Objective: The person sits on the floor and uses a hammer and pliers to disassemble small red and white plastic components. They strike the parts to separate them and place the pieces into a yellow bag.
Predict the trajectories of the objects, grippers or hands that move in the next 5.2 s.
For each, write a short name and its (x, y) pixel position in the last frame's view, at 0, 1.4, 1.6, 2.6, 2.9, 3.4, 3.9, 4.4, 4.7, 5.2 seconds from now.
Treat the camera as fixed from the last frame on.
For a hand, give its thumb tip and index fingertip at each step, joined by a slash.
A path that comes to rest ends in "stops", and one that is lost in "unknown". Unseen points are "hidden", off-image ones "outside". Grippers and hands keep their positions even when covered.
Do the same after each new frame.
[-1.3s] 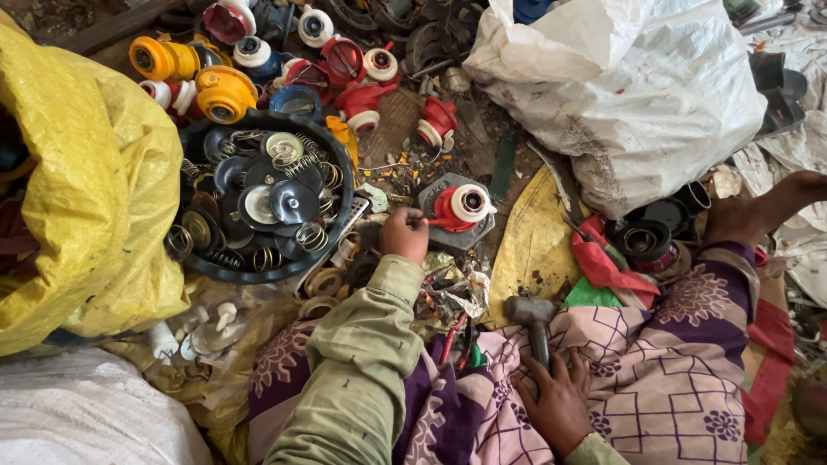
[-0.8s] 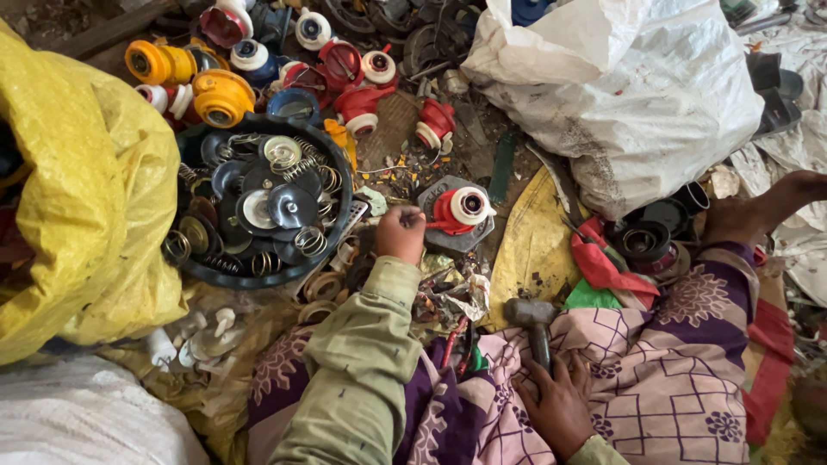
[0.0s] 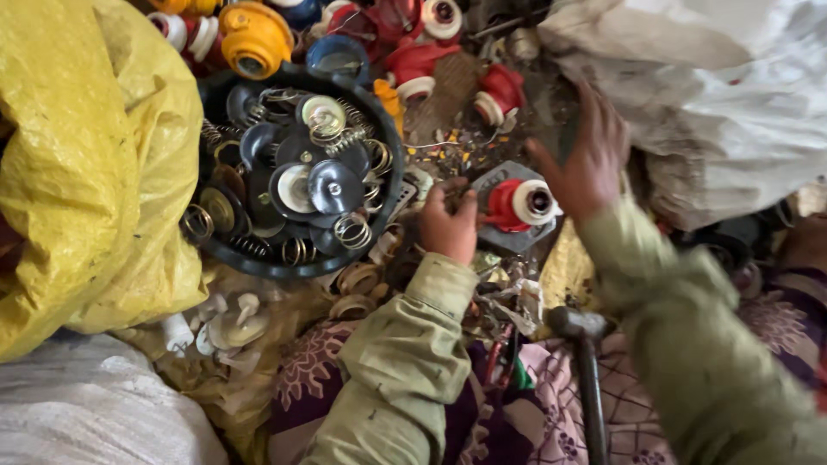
metal hammer: (587, 368) (587, 368) (587, 368) (581, 355) (596, 351) (600, 328) (567, 282) (804, 300) (556, 275) (668, 286)
open red and white regulator body: (522, 205) (523, 175) (487, 96) (509, 39) stops
red and white gas regulator: (499, 96) (423, 167) (430, 172) (489, 224) (499, 226) (502, 225) (502, 224) (502, 226) (498, 223) (506, 229)
left hand: (471, 194)/(464, 184) (376, 172)/(437, 165) (390, 170)/(437, 164) (500, 268)/(488, 235) (503, 275)/(495, 240) (504, 272)/(489, 254) (510, 271)/(489, 254) (509, 269)/(491, 246) (513, 264)/(505, 230) (511, 273)/(490, 246)
right hand: (531, 149)/(589, 86) (527, 202)/(522, 143) (524, 155)/(564, 61) (572, 410)/(590, 382) (621, 375)/(593, 374) (577, 387)/(583, 371) (541, 340)/(557, 328) (677, 347)/(667, 350) (551, 323)/(557, 345) (590, 332)/(591, 330)

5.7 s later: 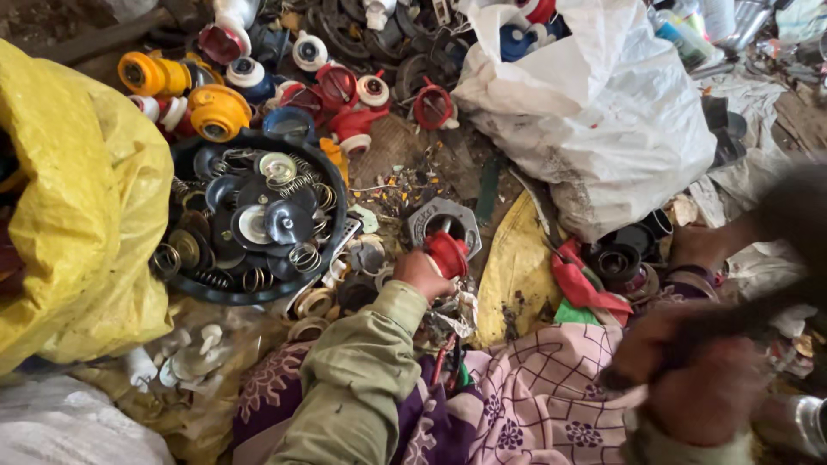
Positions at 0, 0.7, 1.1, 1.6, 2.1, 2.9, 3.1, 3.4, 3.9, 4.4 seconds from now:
metal hammer: (769, 284) (589, 269) (522, 272) (693, 262) (523, 356) (506, 354) stops
round red lid: hidden hidden hidden (446, 230) (450, 233) (495, 204) (466, 220) (277, 153) outside hidden
left hand: (451, 289)/(434, 269) (453, 288)/(440, 263) (454, 288)/(433, 262) (447, 286)/(429, 263) (441, 292)/(426, 259) (448, 290)/(430, 258) (448, 284)/(428, 251) (449, 284)/(428, 251) (438, 287)/(429, 270) (441, 286)/(428, 257)
right hand: (731, 355)/(653, 342) (574, 319)/(552, 333) (525, 309)/(521, 324) (668, 318)/(612, 322) (544, 374)/(555, 387) (515, 207)/(510, 213) (476, 206)/(478, 218) (360, 168)/(341, 192) (489, 208)/(487, 209) (459, 239)/(470, 236)

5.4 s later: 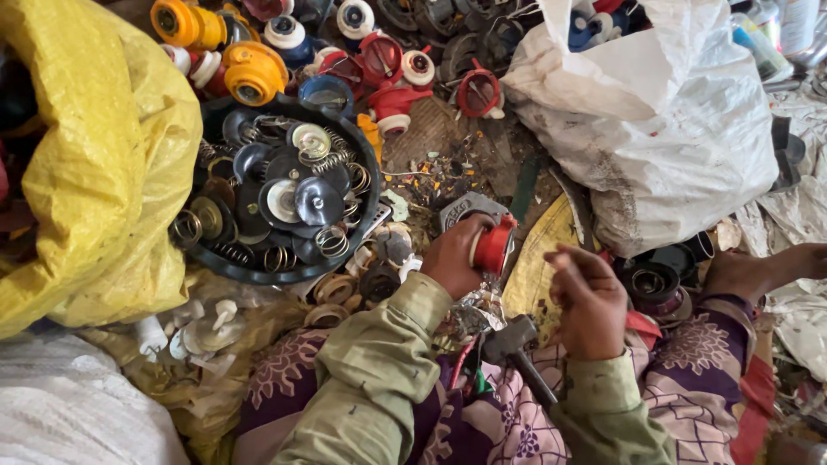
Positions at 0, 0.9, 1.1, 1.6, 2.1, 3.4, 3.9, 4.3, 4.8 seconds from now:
red and white gas regulator: (491, 247) (499, 254) (496, 251) (491, 250) (493, 254) hidden (465, 217) (496, 243) (510, 271)
black rubber diaphragm disc: hidden (517, 259) (513, 255) (509, 254) (508, 258) (295, 182) stops
left hand: (482, 265)/(489, 226) (490, 275)/(500, 239) (495, 272)/(497, 234) (486, 271)/(492, 230) (486, 285)/(484, 239) (444, 204)/(460, 196) (480, 255)/(460, 206) (501, 286)/(498, 223) (502, 298)/(511, 250)
right hand: (561, 262)/(560, 248) (530, 260)/(528, 261) (515, 267)/(519, 264) (511, 277)/(514, 269) (513, 292)/(516, 282) (502, 173)/(439, 135) (569, 255)/(525, 242) (598, 276)/(570, 269) (507, 292)/(538, 251)

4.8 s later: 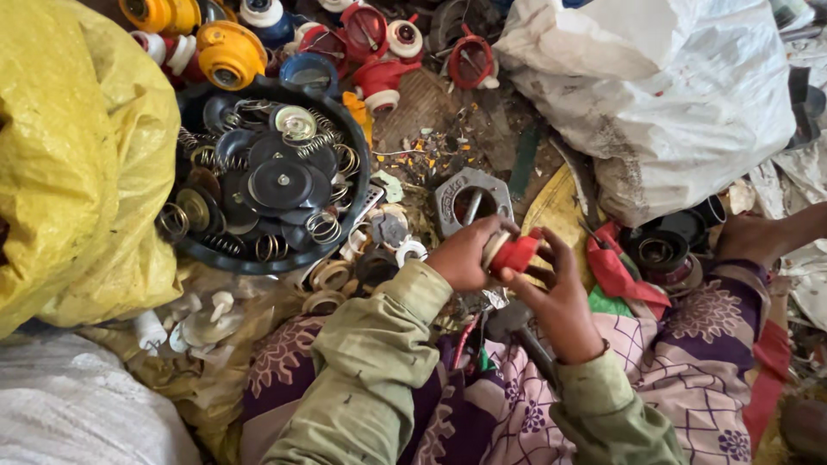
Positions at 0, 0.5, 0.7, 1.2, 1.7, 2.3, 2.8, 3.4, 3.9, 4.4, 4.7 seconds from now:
metal hammer: (526, 340) (526, 340) (526, 340) (526, 340) (526, 340) (526, 340) (526, 340) (526, 340) (526, 340) (512, 330) (512, 327)
red and white gas regulator: (510, 253) (548, 261) (630, 290) (644, 300) (665, 292) (683, 299) (653, 291) (639, 293) (466, 250) (451, 222) (446, 236)
red-handled pliers: (470, 338) (470, 338) (470, 338) (470, 338) (475, 283) (518, 277) (676, 402) (630, 370) (452, 315) (444, 290) (437, 298)
crumpled foil scraps: (474, 301) (474, 301) (475, 289) (468, 281) (365, 256) stops
left hand: (504, 281)/(512, 231) (496, 260)/(501, 228) (485, 291)/(490, 264) (467, 315)/(485, 298) (470, 291)/(446, 287) (515, 250)/(504, 237) (657, 413)/(633, 393) (616, 377)/(591, 368) (442, 351)/(426, 327) (444, 324)/(417, 291) (432, 320)/(416, 313)
right hand: (508, 275)/(539, 230) (593, 262)/(553, 249) (681, 295)/(613, 272) (687, 310)/(633, 288) (702, 305)/(649, 280) (699, 309)/(680, 277) (669, 299)/(661, 276) (666, 299)/(634, 270) (624, 295)/(596, 280) (551, 378)/(559, 353) (535, 382)/(551, 359)

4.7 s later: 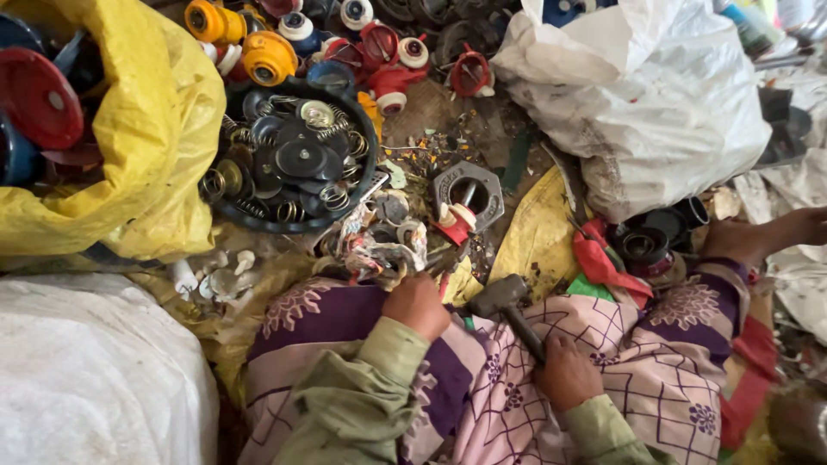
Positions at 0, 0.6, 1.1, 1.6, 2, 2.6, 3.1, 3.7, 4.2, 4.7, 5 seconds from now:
metal hammer: (517, 323) (524, 312) (559, 265) (526, 244) (603, 235) (500, 215) outside (547, 219) (687, 223) (782, 206) outside
left hand: (439, 296)/(426, 290) (429, 289)/(422, 278) (432, 283)/(420, 282) (437, 288)/(426, 286) (438, 280)/(427, 273) (450, 275)/(433, 278) (451, 271)/(434, 281) (456, 274)/(439, 277) (454, 284)/(440, 286) (453, 280)/(435, 275) (449, 291)/(436, 278)
right hand: (535, 369)/(552, 349) (544, 354)/(566, 347) (567, 323)/(554, 342) (502, 268)/(515, 273) (571, 285)/(565, 309) (496, 250)/(502, 277) (817, 304)/(693, 289) (548, 259)/(529, 288) (623, 254)/(588, 271) (700, 278)/(642, 283) (725, 265)/(670, 269)

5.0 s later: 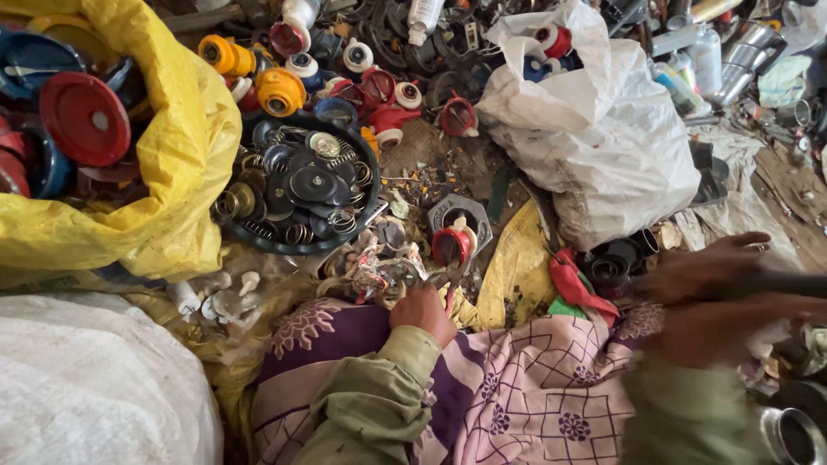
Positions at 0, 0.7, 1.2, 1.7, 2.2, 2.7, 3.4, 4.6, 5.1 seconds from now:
metal hammer: (782, 283) (755, 261) (493, 262) (531, 322) (525, 336) (535, 334) stops
red and white gas regulator: (454, 245) (450, 240) (422, 209) (466, 215) (485, 217) (513, 243) (492, 265) (512, 243) (547, 192)
red-handled pliers: (447, 287) (443, 279) (428, 264) (447, 269) (453, 264) (476, 277) (457, 295) (476, 308) (491, 243)
left hand: (444, 311)/(430, 301) (452, 291)/(435, 303) (435, 284)/(413, 279) (437, 299)/(426, 266) (436, 286)/(450, 257) (469, 286)/(474, 264) (447, 307)/(451, 283) (459, 341)/(470, 293) (467, 279)/(491, 251)
right hand: (679, 276)/(635, 283) (770, 281)/(680, 306) (515, 289)/(510, 318) (526, 345)/(533, 372) stops

